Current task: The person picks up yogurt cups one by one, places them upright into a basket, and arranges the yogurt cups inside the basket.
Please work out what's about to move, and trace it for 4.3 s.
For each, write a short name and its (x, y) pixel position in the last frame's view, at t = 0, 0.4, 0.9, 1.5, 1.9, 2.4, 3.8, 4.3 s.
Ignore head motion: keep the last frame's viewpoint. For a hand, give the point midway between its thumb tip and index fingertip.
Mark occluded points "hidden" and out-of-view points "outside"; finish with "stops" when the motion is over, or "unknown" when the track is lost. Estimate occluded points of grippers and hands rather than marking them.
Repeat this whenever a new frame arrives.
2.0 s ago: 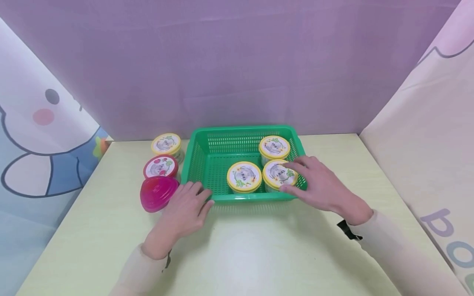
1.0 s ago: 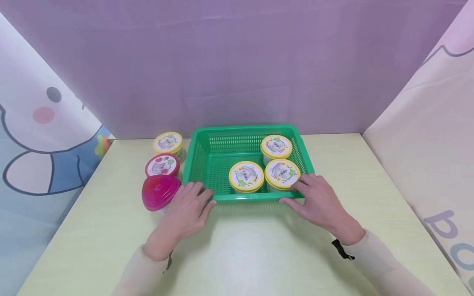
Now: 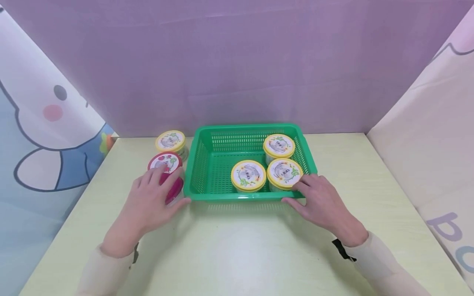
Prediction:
yogurt cup with magenta lid: (165, 191) (165, 191) (164, 190) (161, 185) (159, 178) (161, 168) (191, 134) (210, 131)
left hand: (184, 185) (179, 186) (174, 185) (168, 179) (165, 170) (167, 157) (200, 122) (219, 118)

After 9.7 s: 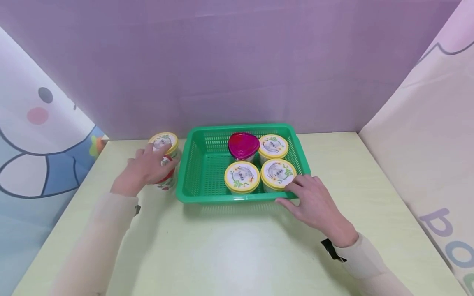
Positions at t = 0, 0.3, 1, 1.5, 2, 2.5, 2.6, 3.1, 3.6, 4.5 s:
red-rimmed strawberry yogurt cup: (161, 172) (161, 172) (161, 172) (160, 171) (161, 166) (161, 158) (161, 157) (163, 148) (170, 139) (198, 136)
left hand: (172, 151) (172, 162) (170, 164) (170, 162) (170, 158) (169, 148) (169, 147) (171, 137) (180, 130) (206, 126)

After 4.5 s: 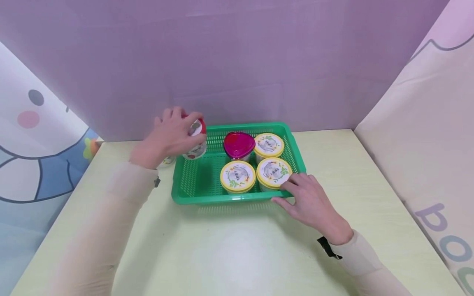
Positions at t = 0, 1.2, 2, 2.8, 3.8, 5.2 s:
red-rimmed strawberry yogurt cup: (192, 136) (206, 143) (208, 151) stops
left hand: (201, 126) (217, 134) (218, 145) (219, 138) (185, 125) (170, 138)

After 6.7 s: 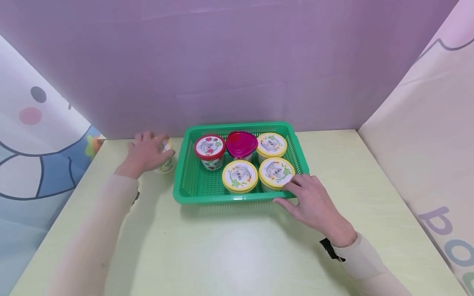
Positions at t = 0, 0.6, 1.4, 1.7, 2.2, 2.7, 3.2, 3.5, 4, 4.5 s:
yellow-rimmed yogurt cup: (161, 154) (158, 149) (162, 137) (171, 137) (188, 143) (200, 153) (206, 164) (207, 166) (206, 173) (205, 177)
left hand: (168, 143) (167, 141) (173, 128) (182, 128) (199, 135) (212, 147) (219, 157) (221, 160) (220, 167) (221, 174)

